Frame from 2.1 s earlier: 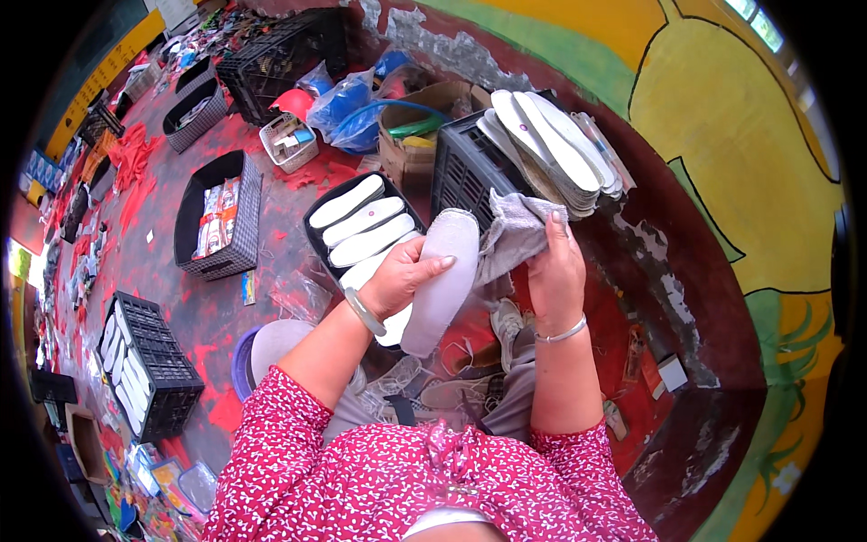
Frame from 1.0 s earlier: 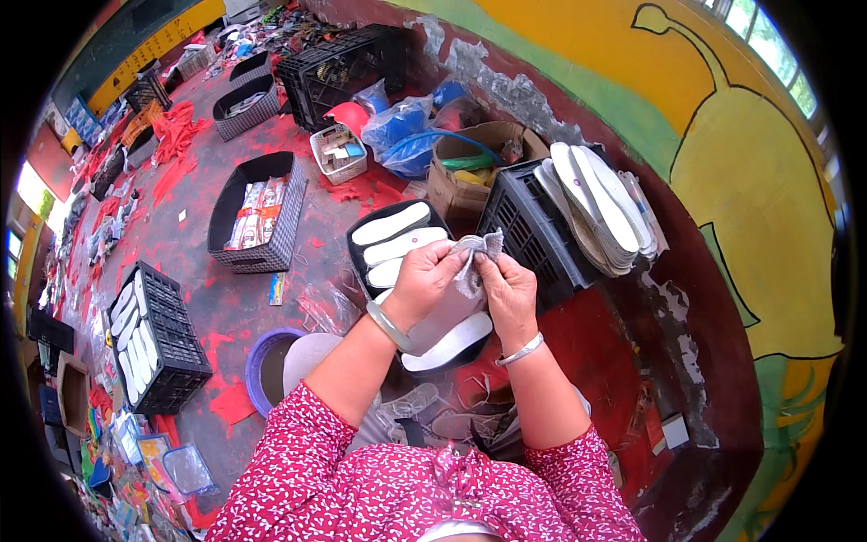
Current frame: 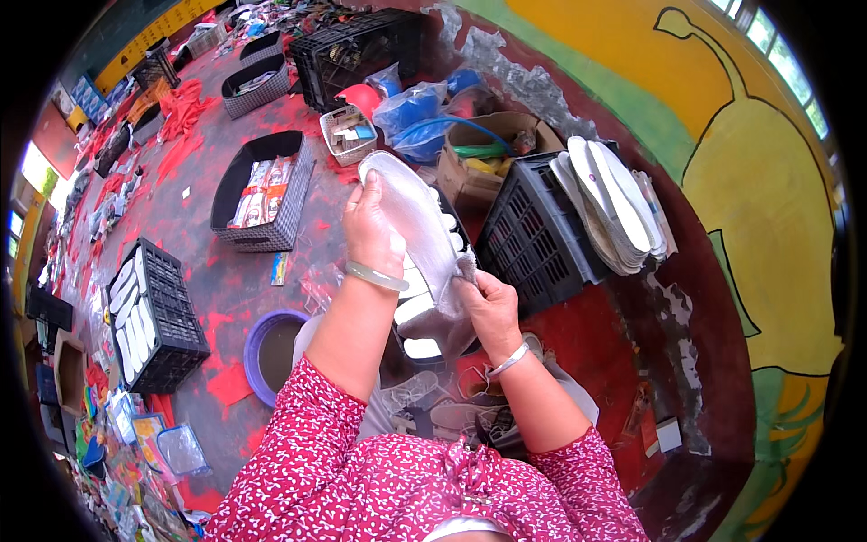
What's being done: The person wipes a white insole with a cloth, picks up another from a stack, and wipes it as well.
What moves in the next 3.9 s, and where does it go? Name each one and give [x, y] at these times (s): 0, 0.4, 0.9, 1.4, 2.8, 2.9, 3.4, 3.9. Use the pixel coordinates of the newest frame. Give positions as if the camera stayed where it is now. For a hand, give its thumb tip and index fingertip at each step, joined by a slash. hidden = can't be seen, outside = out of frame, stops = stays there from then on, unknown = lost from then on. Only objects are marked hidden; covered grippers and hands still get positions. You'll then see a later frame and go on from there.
grey cloth: [454, 309] [474, 295] [486, 313] [597, 282] [450, 314] [457, 308] [498, 275] [517, 287]
white insole: [413, 228] [425, 219] [460, 307] [448, 266] [413, 231] [415, 232] [446, 210] [371, 192]
left hand: [371, 173]/[379, 171] [354, 176]/[356, 171] [477, 301]/[484, 293] [464, 237]/[477, 225] [393, 183]/[405, 183] [390, 183]/[401, 182] [462, 226]/[470, 220] [382, 189]/[392, 183]
right hand: [455, 282]/[452, 275] [490, 275]/[488, 268] [513, 294]/[502, 284] [627, 248]/[611, 232] [455, 290]/[450, 290] [463, 288]/[457, 286] [495, 263]/[488, 257] [548, 247]/[533, 237]

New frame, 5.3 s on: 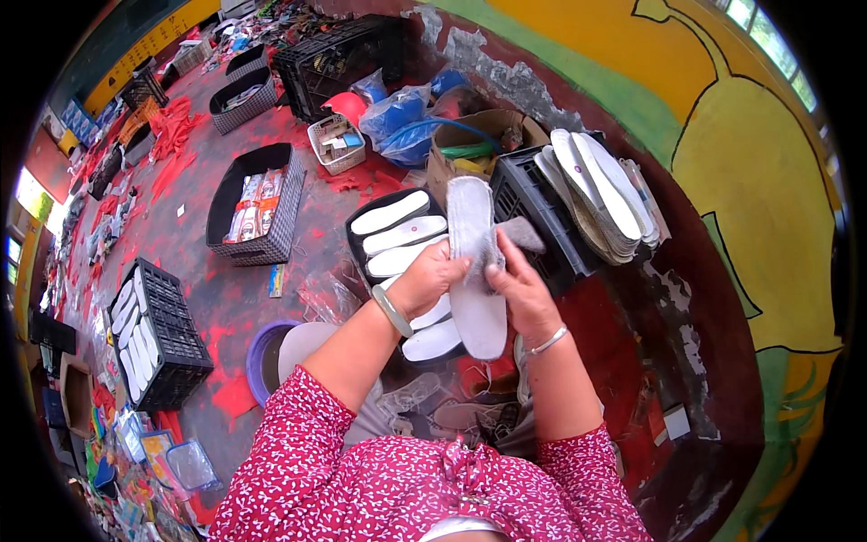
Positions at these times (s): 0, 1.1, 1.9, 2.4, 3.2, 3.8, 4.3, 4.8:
grey cloth: [507, 244] [532, 248] [574, 259] [541, 274] [558, 279] [531, 288] stops
white insole: [475, 268] [456, 321] [374, 224] [386, 224] [422, 274] stops
left hand: [471, 256]/[481, 244] [471, 315]/[474, 313] [367, 205]/[370, 202] [377, 214]/[380, 208] [432, 276]/[432, 272] [432, 287]/[434, 282] [393, 297]/[398, 268] [394, 290]/[396, 272]
right hand: [499, 263]/[494, 234] [578, 240]/[562, 224] [614, 236]/[605, 220] [601, 239]/[580, 231] [601, 245]/[584, 238] [575, 249]/[558, 245] stops

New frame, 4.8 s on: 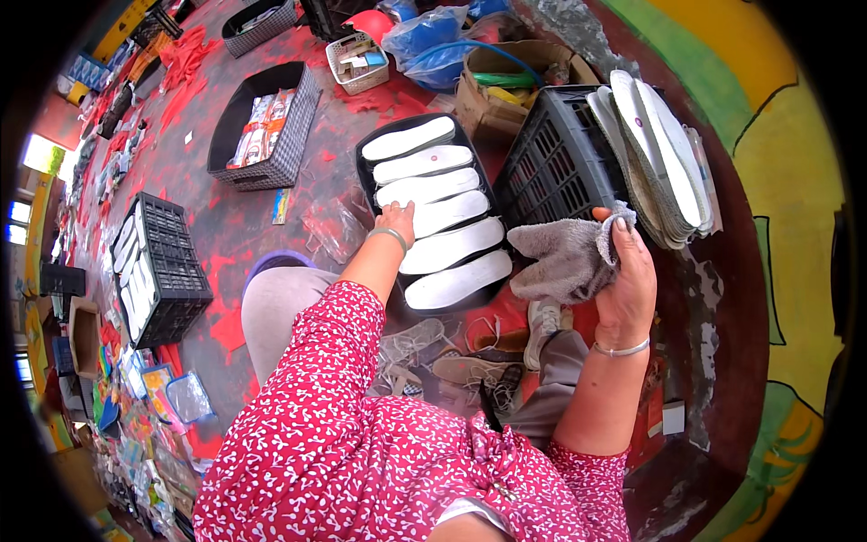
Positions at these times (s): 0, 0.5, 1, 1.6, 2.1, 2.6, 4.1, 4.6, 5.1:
grey cloth: [569, 257] [582, 261] [579, 275] [558, 288] [614, 330] [639, 246] [536, 216] [536, 208] [555, 211]
white insole: [669, 149] [669, 149] [669, 149] [667, 151] [681, 134] [536, 148] [524, 234] [517, 232] [504, 286]
right hand: [622, 220]/[602, 210] [637, 228]/[618, 218] [628, 238]/[606, 230] [548, 283]/[538, 290] [623, 279]/[599, 277] [698, 246]/[684, 221] [565, 215]/[550, 170] [537, 219]/[531, 206] [578, 211]/[566, 206]

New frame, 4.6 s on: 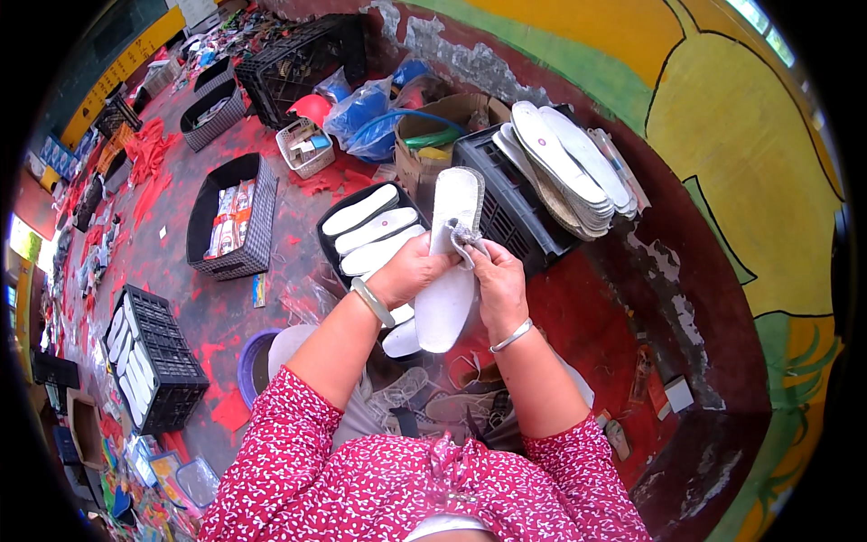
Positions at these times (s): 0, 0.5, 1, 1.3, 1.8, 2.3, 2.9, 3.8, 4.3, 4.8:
grey cloth: [465, 241] [481, 239] [511, 219] [420, 268] [519, 230] [464, 248] [525, 231] [467, 236] [430, 279] [434, 281]
white insole: [448, 262] [451, 308] [425, 268] [432, 284] [432, 288] [429, 317] [429, 297] [439, 278] [388, 232] [364, 206]
left hand: [459, 256]/[467, 243] [469, 310]/[476, 305] [437, 269]/[452, 244] [445, 279]/[459, 252] [448, 289]/[467, 266] [460, 292]/[473, 289] [445, 268]/[469, 279] [442, 242]/[454, 246] [374, 198]/[392, 199] [335, 191]/[355, 182]
right hand: [467, 249]/[461, 240] [500, 234]/[489, 233] [539, 215]/[522, 194] [429, 272]/[422, 236] [546, 214]/[523, 197] [468, 248]/[477, 222] [547, 214]/[539, 205] [463, 240]/[458, 230] [428, 269]/[422, 271] [451, 256]/[438, 248]

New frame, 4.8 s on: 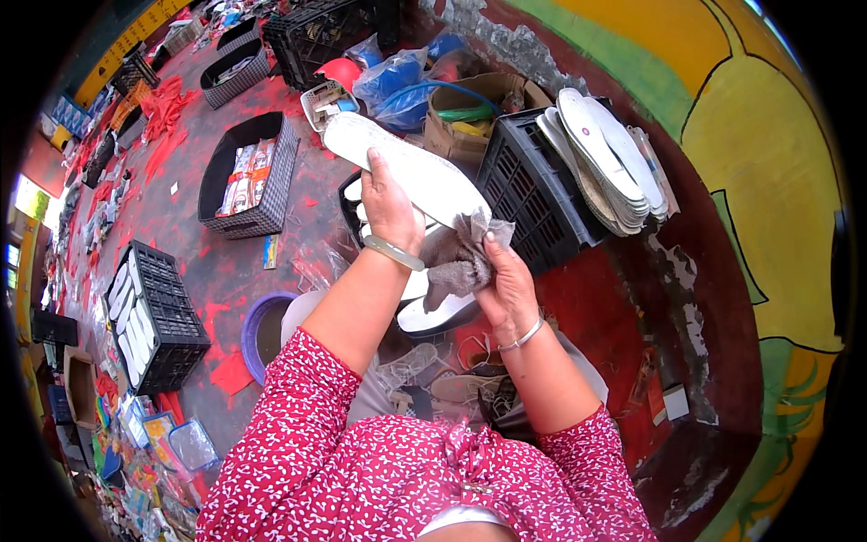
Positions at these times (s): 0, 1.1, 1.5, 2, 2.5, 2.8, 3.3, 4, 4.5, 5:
grey cloth: [467, 257] [513, 211] [454, 256] [456, 287] [481, 262] [469, 273] [473, 272] [441, 278] [548, 236] [462, 227]
white insole: [409, 171] [479, 237] [432, 201] [406, 193] [406, 178] [419, 188] [419, 194] [438, 186] [455, 225] [451, 214]
left hand: [372, 153]/[393, 146] [476, 190]/[489, 199] [410, 152]/[429, 159] [377, 147]/[397, 145] [366, 147]/[386, 136] [344, 136]/[388, 121] [334, 134]/[377, 118] [430, 164]/[449, 154] [454, 186]/[481, 180] [433, 173]/[473, 169]
right hand: [488, 235]/[474, 225] [504, 221]/[498, 213] [455, 258]/[445, 250] [457, 273]/[445, 265] [499, 227]/[477, 223] [494, 239]/[482, 232] [493, 243]/[485, 234] [457, 278]/[445, 250] [603, 216]/[585, 185] [447, 273]/[431, 239]

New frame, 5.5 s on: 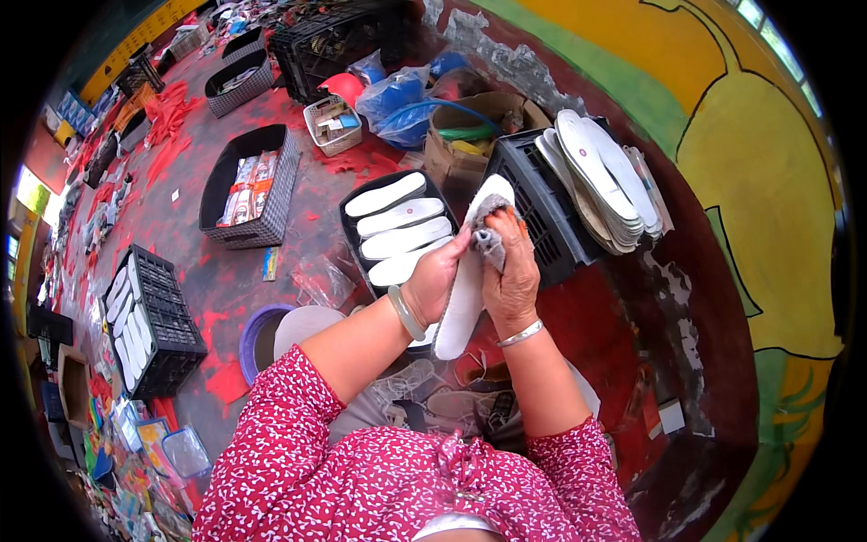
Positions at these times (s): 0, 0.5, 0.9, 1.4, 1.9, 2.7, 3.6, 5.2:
grey cloth: [490, 233] [491, 238] [566, 232] [463, 240] [470, 247] [475, 269] [480, 284] [513, 286]
white insole: [469, 271] [467, 309] [478, 285] [464, 257] [459, 240] [375, 187] [420, 195] [362, 178]
left hand: [464, 228]/[497, 225] [491, 288]/[508, 255] [492, 275]/[514, 239] [437, 202]/[481, 201] [463, 211]/[482, 207] [349, 154]/[372, 140] [418, 168]/[442, 155] [359, 174]/[360, 174]
right hand: [491, 248]/[492, 218] [474, 270]/[468, 240] [581, 216]/[580, 205] [467, 261]/[459, 225] [473, 258]/[472, 224] [485, 260]/[472, 244] [472, 258]/[462, 236] [520, 270]/[510, 251]

